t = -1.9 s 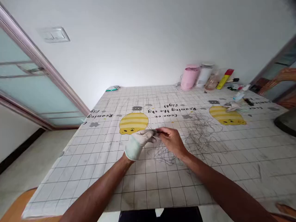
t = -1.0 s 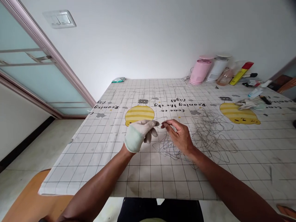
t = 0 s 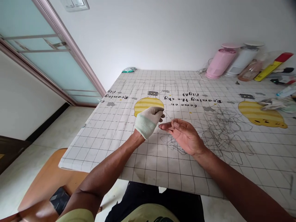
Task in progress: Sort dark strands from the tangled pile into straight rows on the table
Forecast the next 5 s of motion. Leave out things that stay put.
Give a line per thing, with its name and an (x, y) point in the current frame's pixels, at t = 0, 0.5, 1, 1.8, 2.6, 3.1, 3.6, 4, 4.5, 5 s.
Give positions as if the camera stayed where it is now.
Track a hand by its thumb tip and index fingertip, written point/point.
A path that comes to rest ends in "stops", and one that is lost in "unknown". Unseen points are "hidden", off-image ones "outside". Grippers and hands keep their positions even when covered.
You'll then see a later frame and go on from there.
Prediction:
thin dark strand: (163, 121) (163, 120) (164, 119) (164, 111) (166, 113) (193, 93) (188, 87) (190, 89) hidden hidden
left hand: (161, 112)/(165, 111) (158, 112)/(160, 112) (156, 111)/(159, 112) (152, 103)/(154, 100) (154, 110)/(157, 106) (163, 118)/(164, 113) (163, 122)/(165, 116) (163, 121)/(163, 114) (162, 117)/(162, 113) (161, 116)/(161, 111)
right hand: (174, 122)/(172, 130) (168, 126)/(166, 130) (168, 126)/(168, 130) (174, 122)/(172, 125) (176, 121)/(174, 123) (196, 95)/(196, 98) (189, 93)/(191, 91) (192, 90)/(195, 92) (186, 124)/(187, 125) (192, 125)/(194, 126)

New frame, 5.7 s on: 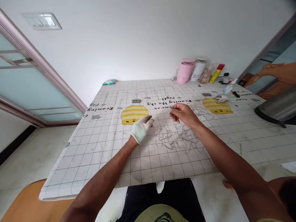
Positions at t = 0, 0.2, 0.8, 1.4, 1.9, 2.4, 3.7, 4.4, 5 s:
thin dark strand: (168, 114) (163, 116) (164, 119) (165, 122) (160, 122) (160, 117) (159, 133) (156, 128) (166, 116)
left hand: (152, 119)/(153, 117) (154, 119)/(157, 118) (155, 119)/(156, 123) (157, 122)/(156, 126) (158, 120)/(160, 125) (149, 115)/(151, 118) (154, 131)/(150, 135) (152, 123)/(148, 127) (142, 111)/(145, 120)
right hand: (170, 111)/(172, 112) (165, 114)/(166, 114) (166, 115)/(167, 118) (169, 117)/(169, 122) (159, 123)/(160, 126) (171, 114)/(169, 116) (167, 131)/(166, 135) (163, 130)/(164, 134) (170, 115)/(169, 121)

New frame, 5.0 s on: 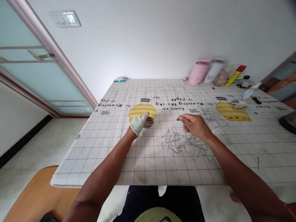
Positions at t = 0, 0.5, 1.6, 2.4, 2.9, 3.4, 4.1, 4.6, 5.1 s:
thin dark strand: (175, 118) (195, 96) (190, 92) hidden hidden hidden hidden hidden hidden
thin dark strand: hidden hidden hidden (177, 131) (187, 128) (170, 126) stops
left hand: (150, 111)/(152, 120) (156, 121)/(157, 128) (158, 125)/(159, 130) (158, 124)/(157, 130) (159, 123)/(158, 129) (168, 128)/(171, 131) (167, 128)/(169, 132) (173, 128)/(165, 131) (171, 127)/(168, 130)
right hand: (179, 118)/(178, 123) (198, 94)/(196, 97) (191, 91)/(193, 96) (178, 134)/(184, 136) (188, 123)/(190, 127) (171, 122)/(172, 126) (170, 123)/(167, 123) (175, 119)/(169, 122) (171, 122)/(170, 122)

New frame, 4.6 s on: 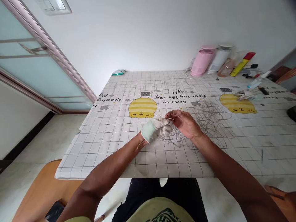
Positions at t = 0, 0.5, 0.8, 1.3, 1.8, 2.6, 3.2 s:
thin dark strand: (168, 120) (169, 120) (168, 115) (166, 119) (165, 119) (160, 122) (160, 122)
left hand: (173, 122)/(166, 125) (171, 121)/(169, 124) (157, 108)/(161, 113) (163, 120)/(168, 119) (160, 118)/(163, 117) (151, 118)/(153, 120) (149, 122)/(151, 124)
right hand: (176, 112)/(170, 116) (172, 115)/(171, 116) (175, 114)/(173, 115) (167, 120)/(167, 122) (168, 122)/(168, 126) (164, 129)/(164, 133) (166, 128)/(165, 131)

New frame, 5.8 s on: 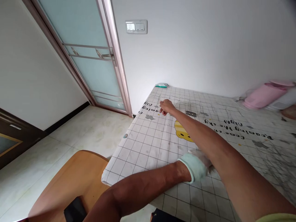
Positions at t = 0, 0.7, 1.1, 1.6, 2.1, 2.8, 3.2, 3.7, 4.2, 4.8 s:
thin dark strand: hidden hidden hidden hidden hidden (240, 161) (234, 160) (235, 158) (254, 170) (245, 162)
left hand: (213, 169)/(213, 169) (196, 143)/(193, 146) (193, 142)/(191, 144) (194, 141)/(191, 144) unknown
right hand: (160, 103)/(161, 107) (242, 158)/(240, 159) (241, 159)/(242, 166) (240, 162)/(232, 158) (247, 162)/(240, 166) (251, 163)/(247, 166) (244, 178)/(236, 177) (246, 170)/(241, 174) (264, 175)/(252, 178) (261, 171)/(260, 180)

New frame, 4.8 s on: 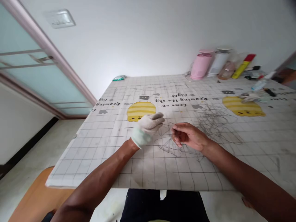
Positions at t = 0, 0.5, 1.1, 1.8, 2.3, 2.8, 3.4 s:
thin dark strand: (168, 123) (165, 122) (167, 125) (169, 110) (167, 109) (161, 104) (171, 110)
left hand: (164, 124)/(168, 122) (160, 120)/(163, 118) (157, 120)/(160, 119) (160, 104)/(164, 103) (151, 106)/(156, 110) (138, 100)/(139, 92) (160, 106)/(160, 105)
right hand: (175, 126)/(177, 134) (176, 126)/(169, 127) (174, 129)/(172, 134) (177, 117)/(173, 120) (174, 121)/(170, 121) (182, 115)/(178, 116) (181, 118)/(176, 118)

